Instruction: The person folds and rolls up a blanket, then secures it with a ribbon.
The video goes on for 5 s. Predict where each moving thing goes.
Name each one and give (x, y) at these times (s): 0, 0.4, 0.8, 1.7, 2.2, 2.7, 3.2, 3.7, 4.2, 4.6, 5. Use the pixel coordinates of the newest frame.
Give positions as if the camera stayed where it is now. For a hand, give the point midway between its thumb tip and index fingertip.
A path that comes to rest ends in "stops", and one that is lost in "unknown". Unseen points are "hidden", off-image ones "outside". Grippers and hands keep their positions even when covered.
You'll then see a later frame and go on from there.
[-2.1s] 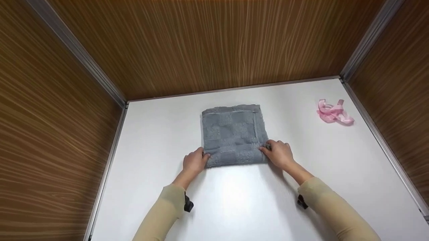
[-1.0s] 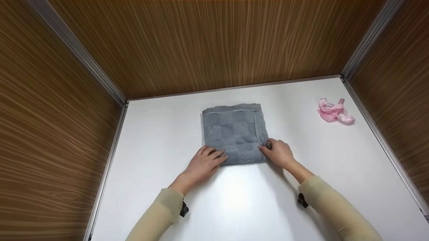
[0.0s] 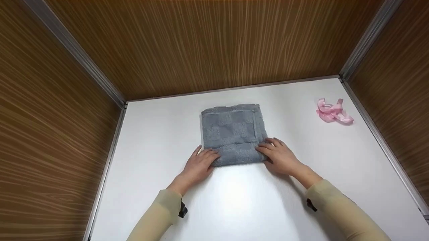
left hand: (220, 159) (218, 157) (215, 156) (214, 154) (213, 154) (212, 160) (214, 154) (212, 154) (212, 150) stops
right hand: (263, 152) (263, 151) (264, 151) (265, 149) (267, 148) (269, 150) (269, 147) (268, 144) stops

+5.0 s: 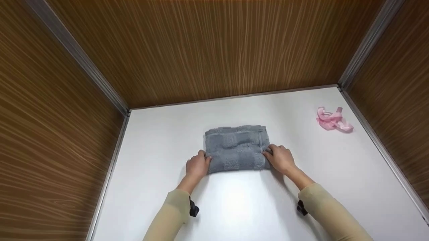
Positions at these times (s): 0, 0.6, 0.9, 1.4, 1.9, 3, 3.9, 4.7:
left hand: (212, 155) (214, 150) (223, 157) (225, 163) (225, 162) (219, 157) (216, 148) (214, 146)
right hand: (269, 150) (269, 150) (269, 150) (270, 145) (263, 157) (267, 152) (268, 145) (268, 140)

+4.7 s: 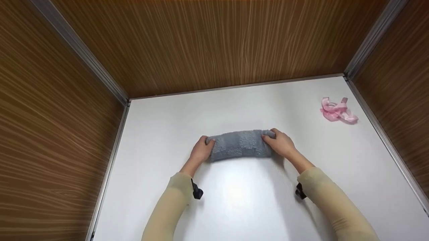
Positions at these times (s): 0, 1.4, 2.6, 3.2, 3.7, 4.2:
gray towel: (241, 145) (242, 145) (242, 145) (243, 145) (242, 148) (244, 153)
right hand: (271, 131) (262, 134) (266, 144) (267, 147) (268, 142) (264, 135)

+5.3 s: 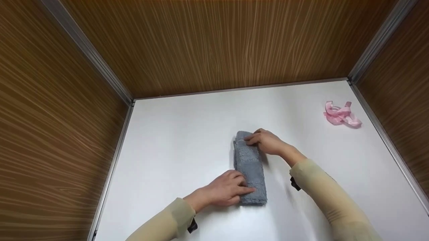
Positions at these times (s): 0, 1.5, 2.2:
right hand: (255, 140) (256, 149) (265, 142)

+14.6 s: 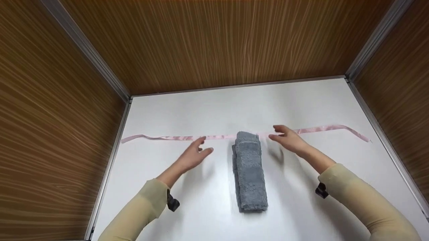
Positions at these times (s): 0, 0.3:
left hand: (213, 141) (223, 155)
right hand: (275, 129) (270, 139)

